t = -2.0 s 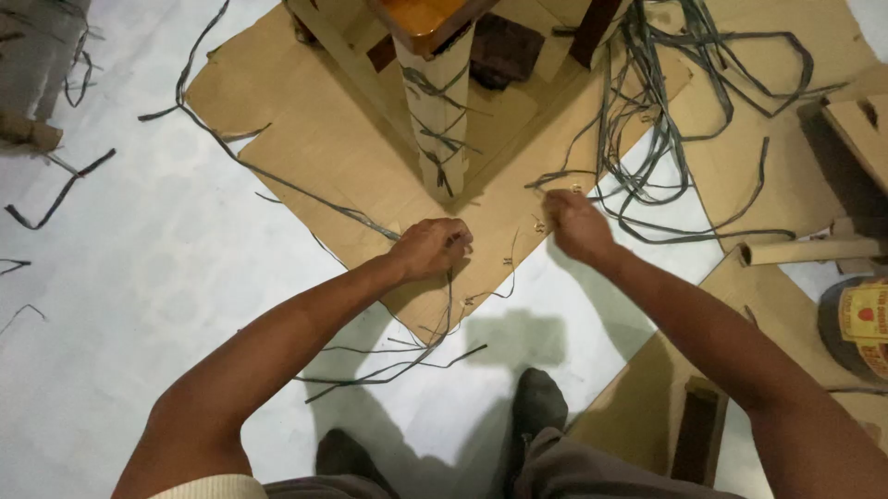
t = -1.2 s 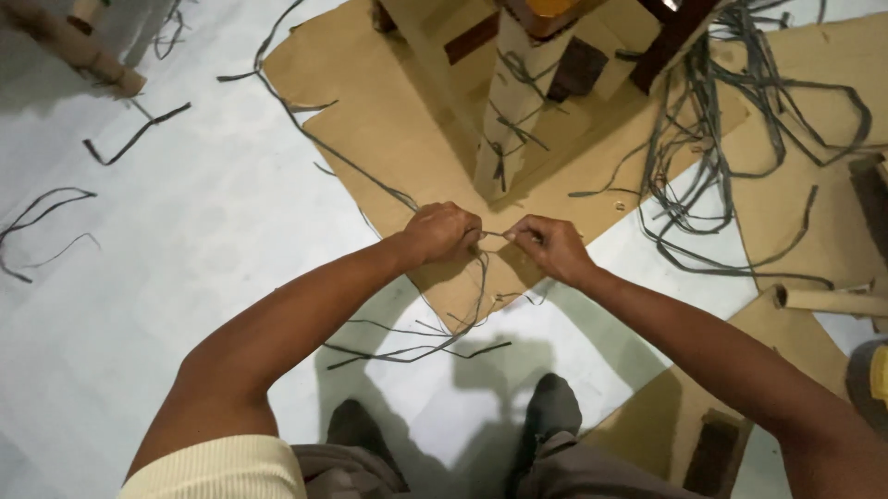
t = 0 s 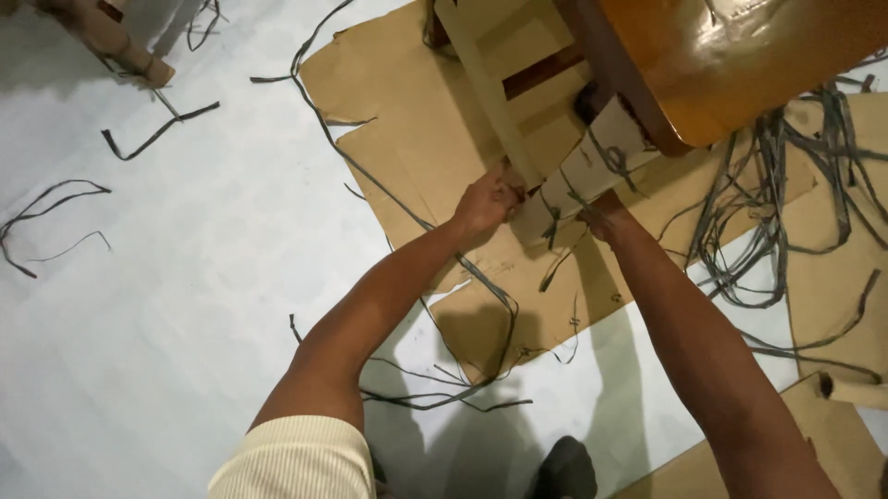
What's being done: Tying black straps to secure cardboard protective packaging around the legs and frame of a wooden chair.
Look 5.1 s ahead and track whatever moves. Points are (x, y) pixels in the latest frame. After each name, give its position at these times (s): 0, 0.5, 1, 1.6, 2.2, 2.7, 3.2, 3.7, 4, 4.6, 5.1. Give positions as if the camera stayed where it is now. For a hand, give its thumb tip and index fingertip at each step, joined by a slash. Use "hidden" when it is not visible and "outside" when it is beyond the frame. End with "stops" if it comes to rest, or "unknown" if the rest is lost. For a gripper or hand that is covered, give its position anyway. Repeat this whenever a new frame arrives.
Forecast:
short black strap: (569, 249) (564, 244) (562, 250) (576, 258) (572, 262) (562, 259) (581, 215) (576, 236) (557, 246) (539, 266) (542, 266)
left hand: (515, 202)/(515, 190) (509, 195)/(513, 184) (548, 170)/(511, 153) (523, 174)/(508, 167) (514, 187)/(504, 179) (513, 210)/(521, 195) (503, 214)/(505, 214) (512, 230)/(513, 231) (517, 251)/(522, 250) (532, 263)/(535, 264) (543, 254)/(537, 254)
right hand: (570, 177)/(571, 183) (604, 205)/(604, 212) (601, 247)/(603, 255) (575, 202)/(577, 215) (575, 214)/(575, 225) (565, 205)/(561, 201) (585, 208)/(584, 213) (590, 252)/(581, 252) (572, 255)/(565, 253) (546, 287)/(548, 287) (537, 290)/(543, 291)

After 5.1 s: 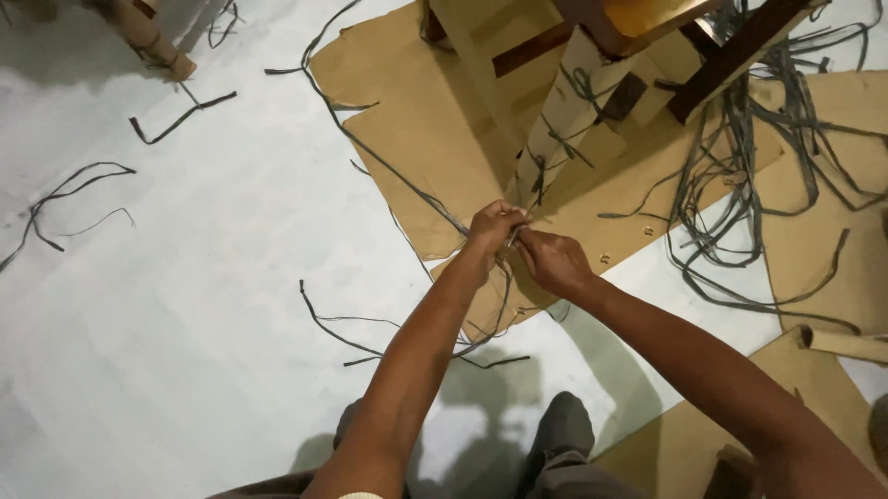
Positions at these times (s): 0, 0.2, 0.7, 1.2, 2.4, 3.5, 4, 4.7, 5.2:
short black strap: (523, 225) (520, 222) (523, 210) (518, 208) (526, 199) stops
left hand: (524, 215)/(520, 216) (518, 221)/(516, 220) (523, 231)/(525, 226) (505, 224)/(512, 215) (516, 214)/(523, 201) (504, 197)/(503, 200) (515, 214)/(524, 212) (522, 197)/(522, 203) (521, 202)/(524, 200)
right hand: (518, 244)/(524, 246) (511, 242)/(520, 245) (523, 209)/(530, 207) (534, 218)/(525, 210) (531, 211)/(527, 205) (564, 203)/(562, 199) (539, 208)/(536, 199) stops

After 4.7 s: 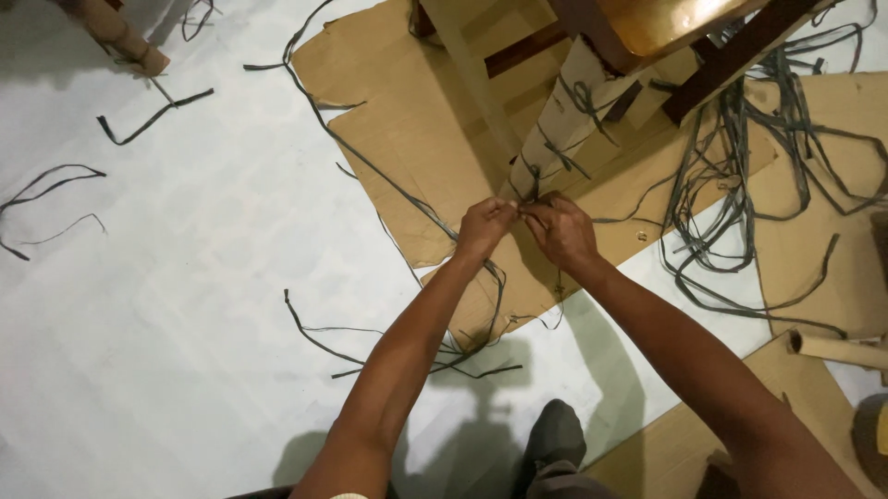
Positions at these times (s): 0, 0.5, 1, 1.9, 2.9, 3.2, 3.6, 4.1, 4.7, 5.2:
short thin black strap: hidden hidden hidden hidden hidden hidden hidden hidden (666, 230) (633, 230)
left hand: (516, 206)/(516, 212) (515, 211)/(519, 209) (512, 211)/(517, 210) (514, 209)/(518, 210) (502, 202)/(504, 200) (500, 201)/(502, 198) (491, 191)/(495, 184) (501, 221)/(504, 214) (520, 295)/(521, 261) (526, 296)/(526, 262)
right hand: (528, 216)/(522, 210) (531, 218)/(525, 213) (529, 222)/(527, 220) (528, 217)/(525, 212) (550, 219)/(551, 217) (541, 229)/(545, 225) (570, 205)/(572, 201) (562, 264)/(564, 249) (664, 242)/(667, 238) (622, 251)/(619, 240)

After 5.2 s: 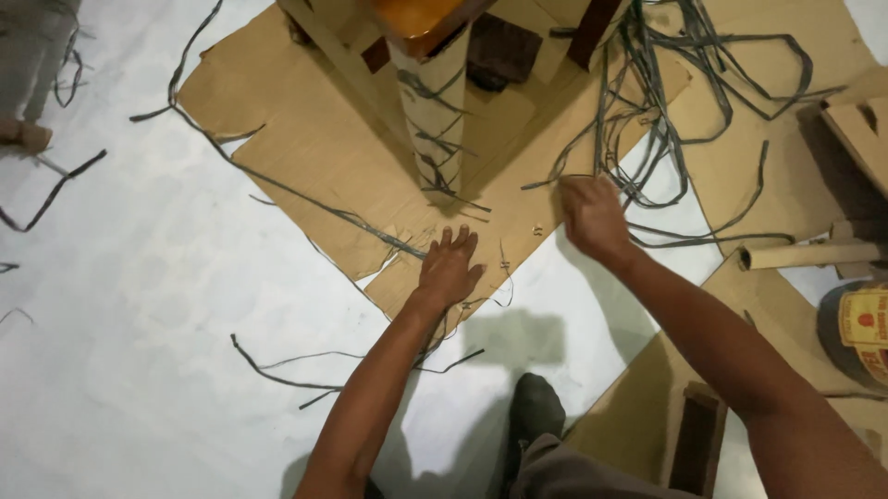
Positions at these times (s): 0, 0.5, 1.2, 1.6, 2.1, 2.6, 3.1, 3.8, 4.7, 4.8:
short thin black strap: (569, 180) (467, 238) (504, 212) (498, 137) (418, 159) (463, 193) (454, 208) (447, 217) (445, 208) (444, 207)
left hand: (480, 269)/(474, 236) (476, 239)/(477, 246) (479, 239)/(486, 233) (423, 178)/(419, 158) (421, 171)/(430, 163) (426, 194)/(422, 197) (444, 214)/(444, 212) (449, 220)/(446, 224) (439, 221)/(445, 216) (438, 214)/(442, 210)
right hand: (563, 203)/(559, 193) (491, 264)/(486, 262) (513, 198)/(505, 199) (505, 148)/(499, 148) (475, 156)/(490, 172) (500, 176)/(497, 174) (480, 233)/(481, 232) (454, 237)/(456, 232) (460, 215)/(451, 208) (457, 214)/(452, 209)

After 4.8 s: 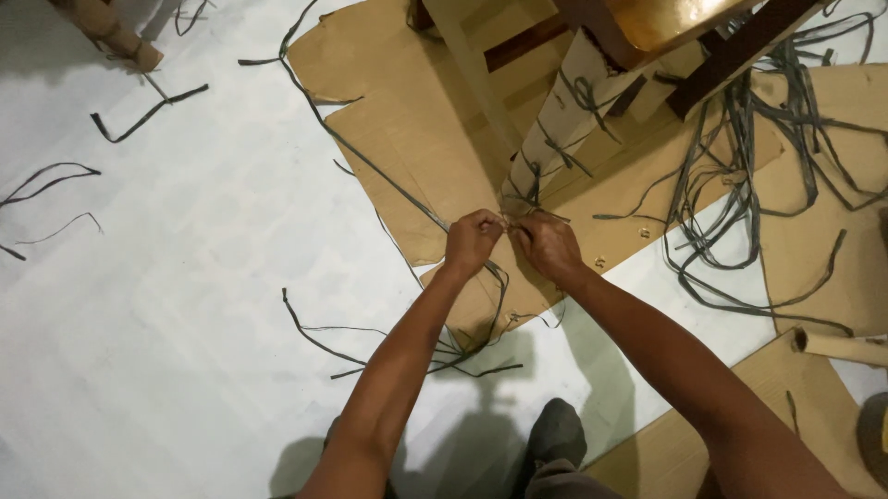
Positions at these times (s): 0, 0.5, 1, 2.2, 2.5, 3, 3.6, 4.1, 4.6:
short thin black strap: (506, 222) (509, 217) (515, 218) (518, 210) (519, 209) (512, 216) (511, 217) (515, 218) (519, 216)
left hand: (500, 227)/(503, 224) (496, 214)/(506, 212) (504, 232)/(513, 214) (488, 213)/(491, 213) (486, 205)/(493, 197) (500, 229)/(509, 225) (508, 217)/(507, 217) (510, 213)/(511, 218) (512, 213)/(515, 218)
right hand: (518, 231)/(514, 225) (518, 222)/(512, 223) (528, 225)/(523, 226) (537, 211)/(542, 223) (546, 219)/(546, 225) (527, 224)/(525, 225) (519, 223)/(515, 219) (525, 218)/(524, 221) (531, 219)/(530, 225)

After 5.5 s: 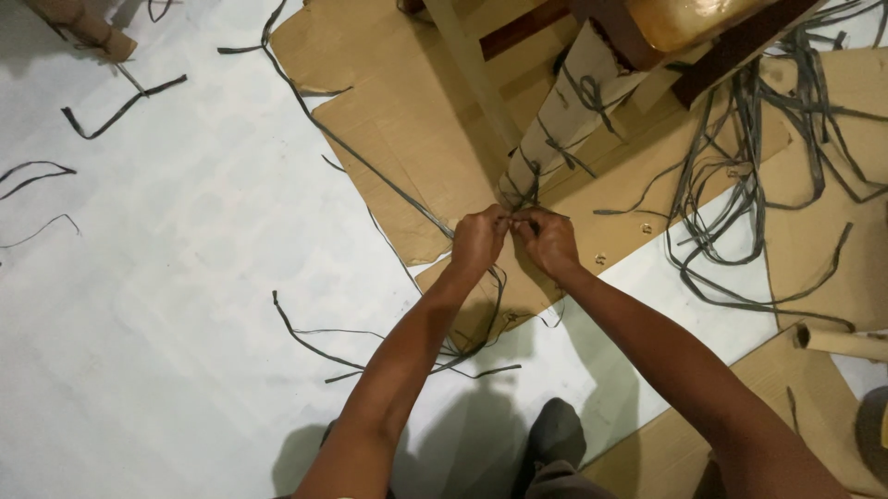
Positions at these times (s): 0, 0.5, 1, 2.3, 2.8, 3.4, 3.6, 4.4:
wooden chair with cardboard-wrapped legs: (612, 47) (612, 47) (612, 47) (612, 47) (609, 51) (613, 9) (630, 11) (670, 53)
short thin black strap: (509, 218) (514, 213) (512, 211) (524, 236) stops
left hand: (504, 222)/(507, 217) (491, 215)/(491, 215) (494, 215)/(491, 215) (479, 89)/(480, 68) outside outside outside outside
right hand: (522, 225)/(513, 221) (533, 212)/(531, 214) (532, 206)/(528, 212) (646, 127)/(653, 83) (747, 62)/outside (680, 16)/outside (699, 33)/(656, 18) (748, 132)/(740, 103)

